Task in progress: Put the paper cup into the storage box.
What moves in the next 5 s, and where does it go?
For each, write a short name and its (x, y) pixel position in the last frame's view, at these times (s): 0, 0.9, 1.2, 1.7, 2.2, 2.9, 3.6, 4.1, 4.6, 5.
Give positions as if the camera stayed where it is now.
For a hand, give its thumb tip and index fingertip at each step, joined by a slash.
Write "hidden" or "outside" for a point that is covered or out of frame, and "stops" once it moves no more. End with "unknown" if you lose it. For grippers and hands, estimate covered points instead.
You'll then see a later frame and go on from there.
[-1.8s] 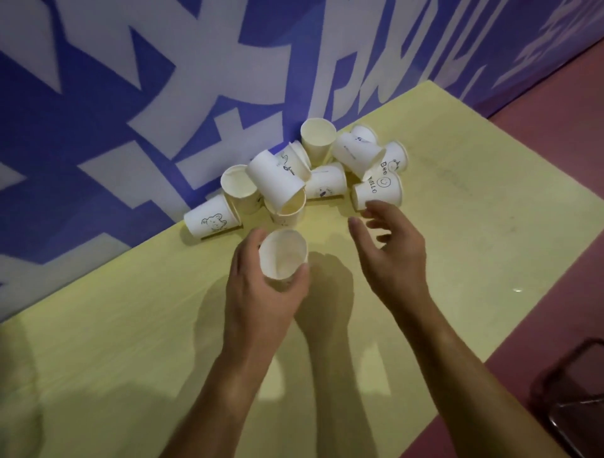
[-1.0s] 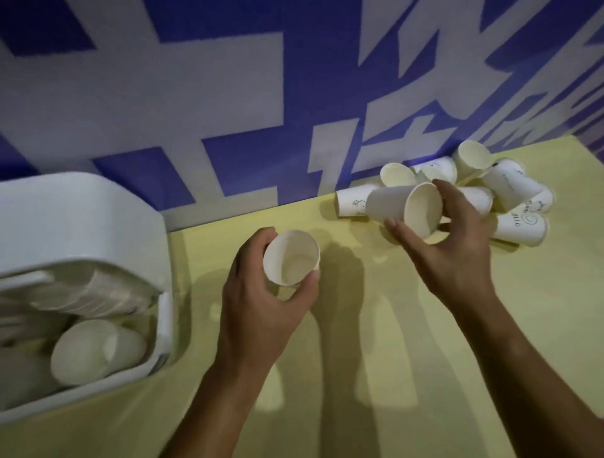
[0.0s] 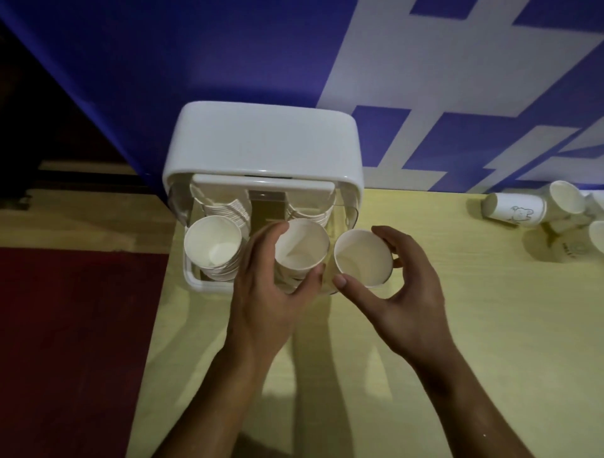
white paper cup: (361, 259) (363, 264) (359, 261) (336, 244) (319, 247) (327, 256) stops
white paper cup with lettering: (583, 242) (583, 242) (583, 242) (583, 242) (583, 242) (583, 242) (603, 242) (602, 240) (560, 240) (459, 260)
white HELLO paper cup: outside outside outside outside outside outside outside outside outside (564, 276)
left hand: (316, 266)/(285, 228) (310, 271)/(282, 230) (313, 268)/(284, 230) (281, 247)/(282, 224) (283, 239)/(301, 223) (338, 255)/(337, 233) outside outside outside/(569, 214) (513, 284)/(458, 229)
right hand: (338, 277)/(371, 236) (343, 282)/(371, 242) (336, 281)/(368, 237) (315, 265)/(353, 218) (296, 267)/(335, 222) (356, 279)/(381, 246) outside outside outside (541, 295)/(571, 259)

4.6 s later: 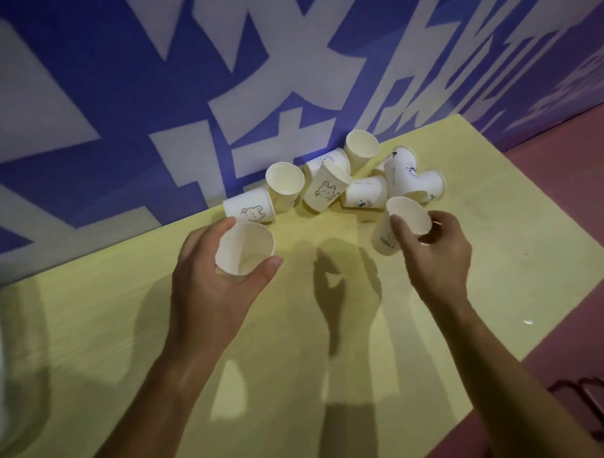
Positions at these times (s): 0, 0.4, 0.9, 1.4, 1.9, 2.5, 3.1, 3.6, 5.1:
white paper cup with lettering: (245, 248) (2, 403) outside outside outside hidden hidden hidden hidden
white HELLO paper cup: (401, 224) (162, 343) outside outside outside outside outside stops
paper cup with rabbit drawing: (249, 207) (249, 207) (249, 207) (249, 207) (249, 207) (249, 207) (249, 207) (265, 206) outside
paper cup with blue logo: (404, 181) (404, 181) (404, 181) (404, 181) (404, 181) (404, 181) (404, 181) (404, 181) outside
left hand: (278, 260)/(234, 219) (43, 424)/outside outside outside outside outside outside (285, 227)/(268, 185) outside
right hand: (395, 217)/(417, 220) (126, 396)/(182, 306) outside outside outside outside (35, 389)/(102, 327) (367, 258)/(383, 248) outside/(35, 380)

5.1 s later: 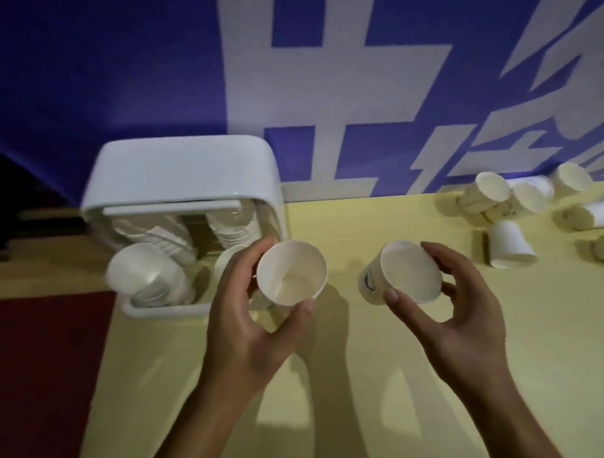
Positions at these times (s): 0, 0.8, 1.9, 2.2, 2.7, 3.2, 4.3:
paper cup with rabbit drawing: (292, 273) (229, 252) hidden hidden hidden hidden hidden
paper cup with blue logo: (401, 273) (282, 269) (239, 261) (243, 268) stops
paper cup with blue logo: (510, 246) (510, 246) (510, 246) (510, 246) (510, 246) (394, 211) (330, 271)
paper cup with rabbit drawing: (518, 202) (518, 202) (518, 202) (518, 202) (518, 202) (518, 202) (419, 235)
left hand: (309, 302)/(275, 240) (239, 272)/(202, 229) (207, 258)/(225, 239) (222, 266)/(223, 239) (430, 225)/(406, 193) (436, 218)/(411, 194) (362, 279)/(319, 236)
right hand: (393, 294)/(420, 247) (268, 288)/(299, 244) (217, 281)/(249, 240) (222, 291)/(255, 242) (416, 267)/(424, 254) (542, 251)/(548, 250) (408, 249)/(434, 212)

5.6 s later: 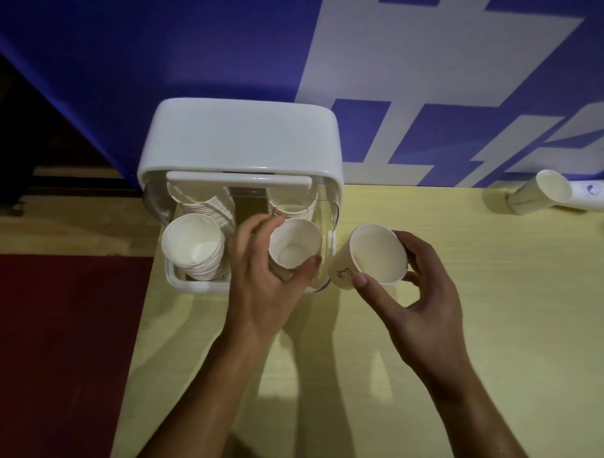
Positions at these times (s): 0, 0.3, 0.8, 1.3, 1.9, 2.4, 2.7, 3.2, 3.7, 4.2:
paper cup with rabbit drawing: (370, 256) (360, 243) (297, 235) (298, 246) hidden hidden hidden (409, 237) hidden hidden
white paper cup: (540, 192) (540, 192) (540, 192) (540, 192) (540, 192) (544, 186) (551, 206) (508, 217) (319, 236) (294, 236)
white paper cup with lettering: outside outside outside outside outside outside outside outside (402, 255) (375, 258)
left hand: (314, 258)/(283, 220) (317, 265)/(285, 221) (255, 229)/(273, 207) (268, 241)/(280, 220) (593, 227)/(573, 181) (575, 199)/(542, 177) (587, 218)/(551, 191) (543, 230)/(512, 190) (357, 256)/(306, 199) (317, 250)/(282, 208)
right hand: (361, 275)/(384, 236) (348, 261)/(377, 222) (277, 260)/(311, 219) (279, 270)/(310, 225) outside outside outside outside (396, 283)/(421, 227) (353, 281)/(390, 231)

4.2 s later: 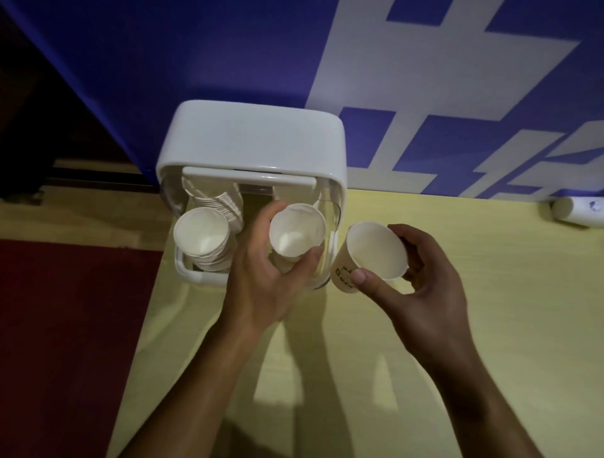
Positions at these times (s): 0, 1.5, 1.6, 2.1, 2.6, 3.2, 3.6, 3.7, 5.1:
white paper cup with lettering: (370, 256) (300, 243) (302, 242) (302, 242) (302, 242) (302, 242) (302, 242) (302, 242) hidden
paper cup with blue logo: (579, 211) (579, 211) (579, 211) (579, 211) (598, 219) (550, 235) (497, 246) (461, 254) (299, 243)
paper cup with dark print: outside outside outside outside outside outside (561, 263) (519, 271) (371, 257)
left hand: (317, 246)/(286, 206) (274, 233)/(278, 215) (285, 235)/(283, 214) outside (584, 231)/(598, 204) (567, 255)/(549, 216) (501, 219)/(489, 213) (465, 245)/(447, 225) (309, 253)/(288, 217)
right hand: (348, 275)/(386, 232) (279, 265)/(317, 216) (309, 272)/(344, 228) outside outside outside (571, 266)/(583, 237) (520, 284)/(541, 243) (358, 277)/(392, 231)

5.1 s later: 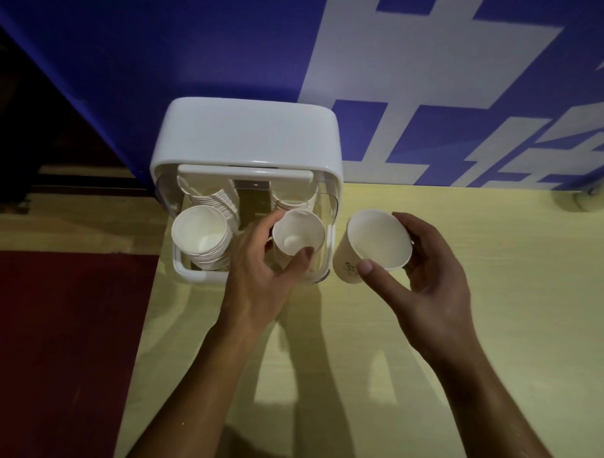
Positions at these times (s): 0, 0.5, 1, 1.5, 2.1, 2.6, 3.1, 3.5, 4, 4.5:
paper cup with dark print: (373, 245) (308, 216) (298, 234) (336, 238) hidden hidden hidden hidden hidden hidden
white paper cup: (593, 196) (593, 196) (593, 196) (593, 196) (593, 196) outside outside outside outside (572, 403)
left hand: (309, 246)/(286, 211) (271, 208)/(287, 193) (275, 227)/(281, 210) (520, 231)/(517, 214) outside outside outside outside outside (588, 426)/(585, 402)
right hand: (360, 265)/(391, 219) (288, 239)/(322, 196) (282, 255)/(312, 213) (549, 279)/(566, 257) outside outside outside outside outside (575, 395)/(566, 404)

